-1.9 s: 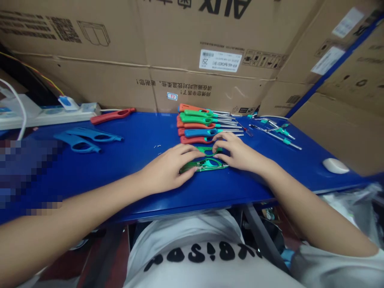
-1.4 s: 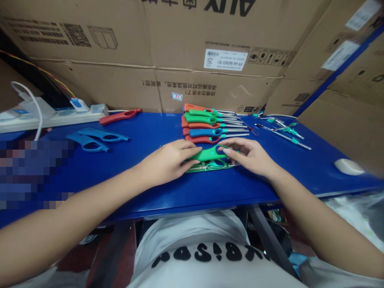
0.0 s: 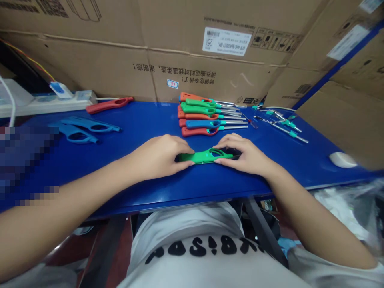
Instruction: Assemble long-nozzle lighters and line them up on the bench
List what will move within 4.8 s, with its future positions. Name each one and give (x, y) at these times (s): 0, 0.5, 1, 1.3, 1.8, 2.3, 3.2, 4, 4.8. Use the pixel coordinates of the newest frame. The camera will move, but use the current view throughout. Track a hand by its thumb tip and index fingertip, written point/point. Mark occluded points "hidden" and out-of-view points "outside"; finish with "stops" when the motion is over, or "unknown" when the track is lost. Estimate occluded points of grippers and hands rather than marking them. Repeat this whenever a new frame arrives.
green casing half: (203, 156) (203, 156) (203, 157) (203, 157) (203, 157) (203, 156) (203, 156) (201, 147) (203, 151)
left hand: (191, 162)/(193, 158) (190, 162)/(192, 157) (189, 163)/(192, 159) (190, 163)/(192, 158) (190, 163)/(192, 159) (189, 163)/(192, 159) (192, 163)/(194, 156) (194, 154)/(195, 147) (195, 159)/(196, 150)
right hand: (217, 162)/(212, 151) (216, 162)/(212, 151) (215, 162)/(211, 152) (216, 162)/(211, 152) (216, 163)/(212, 153) (216, 163)/(212, 153) (216, 161)/(212, 152) (224, 155)/(221, 149) (223, 170)/(217, 164)

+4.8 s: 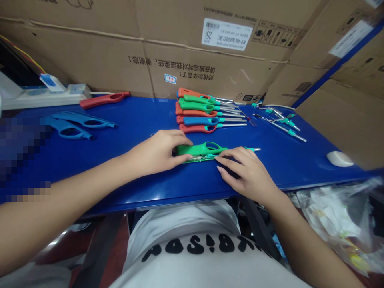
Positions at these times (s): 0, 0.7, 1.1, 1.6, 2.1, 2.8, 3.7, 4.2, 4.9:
left hand: (192, 156)/(194, 147) (193, 157)/(193, 151) (194, 158)/(193, 151) (192, 158)/(194, 150) (193, 159)/(193, 151) (193, 157)/(193, 150) (194, 155)/(194, 149) (191, 161)/(191, 153) (187, 160)/(189, 154)
right hand: (221, 168)/(214, 162) (221, 170)/(214, 163) (222, 168)/(215, 160) (221, 170)/(214, 158) (220, 169)/(213, 159) (220, 169)/(213, 158) (232, 155)/(227, 151) (232, 157)/(224, 152) (223, 157)/(223, 152)

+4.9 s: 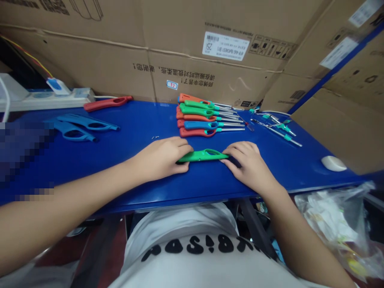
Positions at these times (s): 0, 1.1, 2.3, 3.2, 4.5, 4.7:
left hand: (187, 162)/(189, 157) (190, 157)/(194, 149) (190, 164)/(193, 156) (196, 159)/(197, 151) (196, 156)/(202, 151) (197, 162)/(206, 156)
right hand: (222, 160)/(222, 155) (221, 159)/(216, 148) (220, 163)/(217, 158) (223, 159)/(220, 152) (238, 155)/(238, 154) (227, 160)/(226, 157)

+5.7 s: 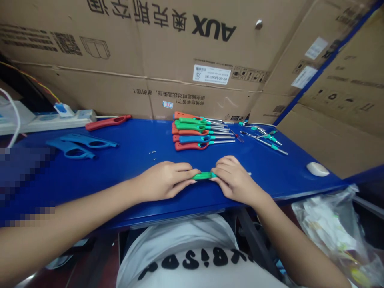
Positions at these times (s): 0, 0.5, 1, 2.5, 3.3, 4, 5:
green long-nozzle lighter: (204, 175) (204, 169) (204, 172) (204, 166) (204, 166) (204, 166) (201, 167)
green casing half: (202, 175) (201, 169) (200, 171) (201, 165) (202, 166) (202, 166) (199, 167)
small dark-handled screwdriver: (239, 138) (239, 138) (240, 135) (191, 131) (198, 132) (194, 136) (189, 145)
left hand: (193, 182)/(201, 176) (189, 176)/(197, 163) (189, 176)/(195, 164) (192, 176)/(200, 167) (187, 155)/(186, 157) (188, 161)/(187, 162) (189, 175)/(193, 167)
right hand: (213, 177)/(210, 176) (221, 170)/(219, 167) (240, 135)/(241, 135) (197, 113)/(198, 124) (204, 111)/(205, 122) (188, 132)/(189, 119) (184, 143)/(177, 131)

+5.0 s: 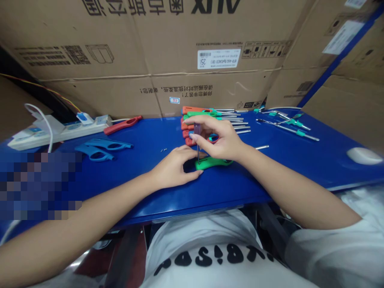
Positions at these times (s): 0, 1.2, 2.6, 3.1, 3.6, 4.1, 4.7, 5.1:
right hand: (192, 139)/(184, 126) (192, 137)/(188, 131) (189, 140)/(185, 135) (191, 142)/(186, 137) (194, 134)/(176, 127) (189, 140)/(184, 138) (189, 142)/(184, 139) (186, 143)/(187, 141)

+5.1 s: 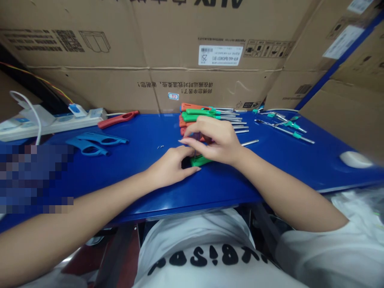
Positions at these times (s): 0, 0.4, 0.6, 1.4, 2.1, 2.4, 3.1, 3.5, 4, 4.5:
green long-nozzle lighter: (205, 161) (205, 160) (208, 159) (220, 139) (202, 104) stops
green casing half: (203, 161) (204, 160) (206, 159) (216, 139) (200, 103) stops
small dark-handled screwdriver: (196, 142) (194, 142) (198, 141) (277, 101) (260, 121) (255, 125) stops
red lighter casing: (118, 120) (118, 120) (118, 120) (118, 120) (118, 120) (118, 120) (161, 121) (196, 122) (201, 150) (199, 148)
left hand: (199, 168)/(199, 160) (200, 168)/(201, 158) (201, 168)/(201, 159) (195, 148)/(208, 133) (184, 105)/(188, 94) (180, 109)/(184, 99) unknown
right hand: (184, 141)/(185, 139) (190, 136)/(178, 136) (191, 137)/(185, 140) (267, 102)/(265, 104) (252, 125)/(248, 124) (248, 130)/(244, 128) (251, 118)/(246, 117) (213, 140)/(214, 128) (213, 157)/(215, 150) (211, 158)/(220, 152)

